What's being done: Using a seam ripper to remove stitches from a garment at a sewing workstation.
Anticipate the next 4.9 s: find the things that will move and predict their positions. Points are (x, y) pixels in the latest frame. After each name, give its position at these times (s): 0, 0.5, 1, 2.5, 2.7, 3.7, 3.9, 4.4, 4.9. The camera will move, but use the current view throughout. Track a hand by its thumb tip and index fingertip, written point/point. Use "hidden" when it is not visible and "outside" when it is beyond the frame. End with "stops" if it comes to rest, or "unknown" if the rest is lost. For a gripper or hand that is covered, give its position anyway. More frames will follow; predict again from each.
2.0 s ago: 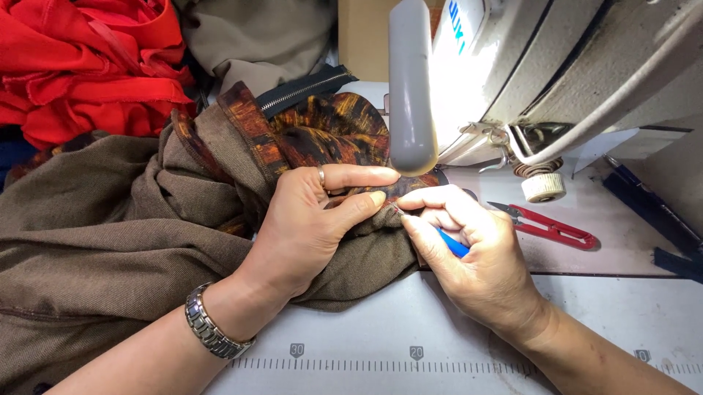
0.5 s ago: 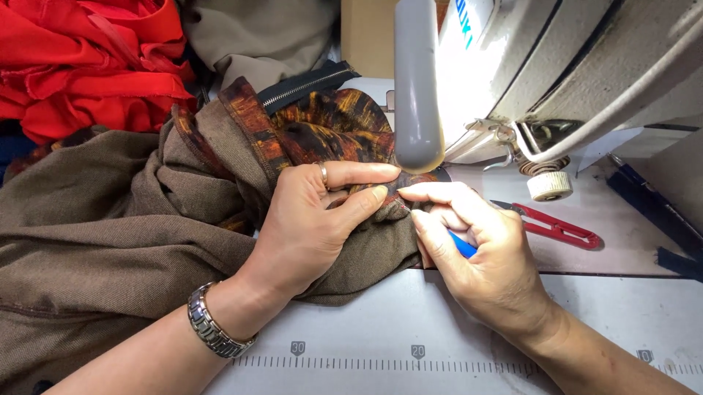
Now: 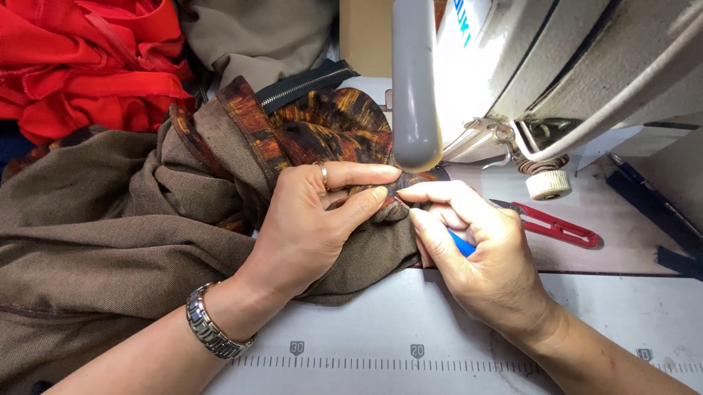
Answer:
blue-handled seam ripper: (453, 238) (450, 238) (450, 238) (448, 239) (447, 238) (452, 238) (451, 239) (467, 235) (456, 238)

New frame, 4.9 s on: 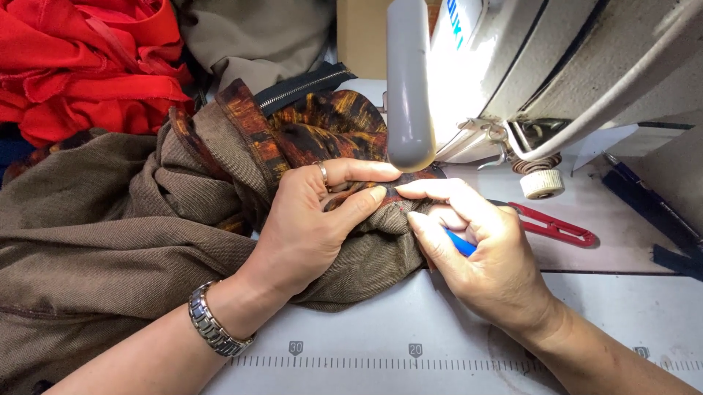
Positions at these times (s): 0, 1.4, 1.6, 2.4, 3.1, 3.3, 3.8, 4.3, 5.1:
left hand: (385, 190)/(400, 177) (382, 210)/(403, 174) (382, 209)/(401, 172) (384, 206)/(396, 171) (380, 202)/(396, 174) (385, 202)/(396, 176) (397, 204)/(389, 182) (397, 202)/(383, 190) (398, 201)/(384, 192)
right hand: (414, 218)/(398, 192) (414, 217)/(396, 193) (416, 219)/(398, 190) (416, 217)/(400, 188) (418, 219)/(399, 189) (418, 216)/(397, 191) (424, 213)/(406, 186) (427, 210)/(405, 187) (426, 217)/(404, 186)

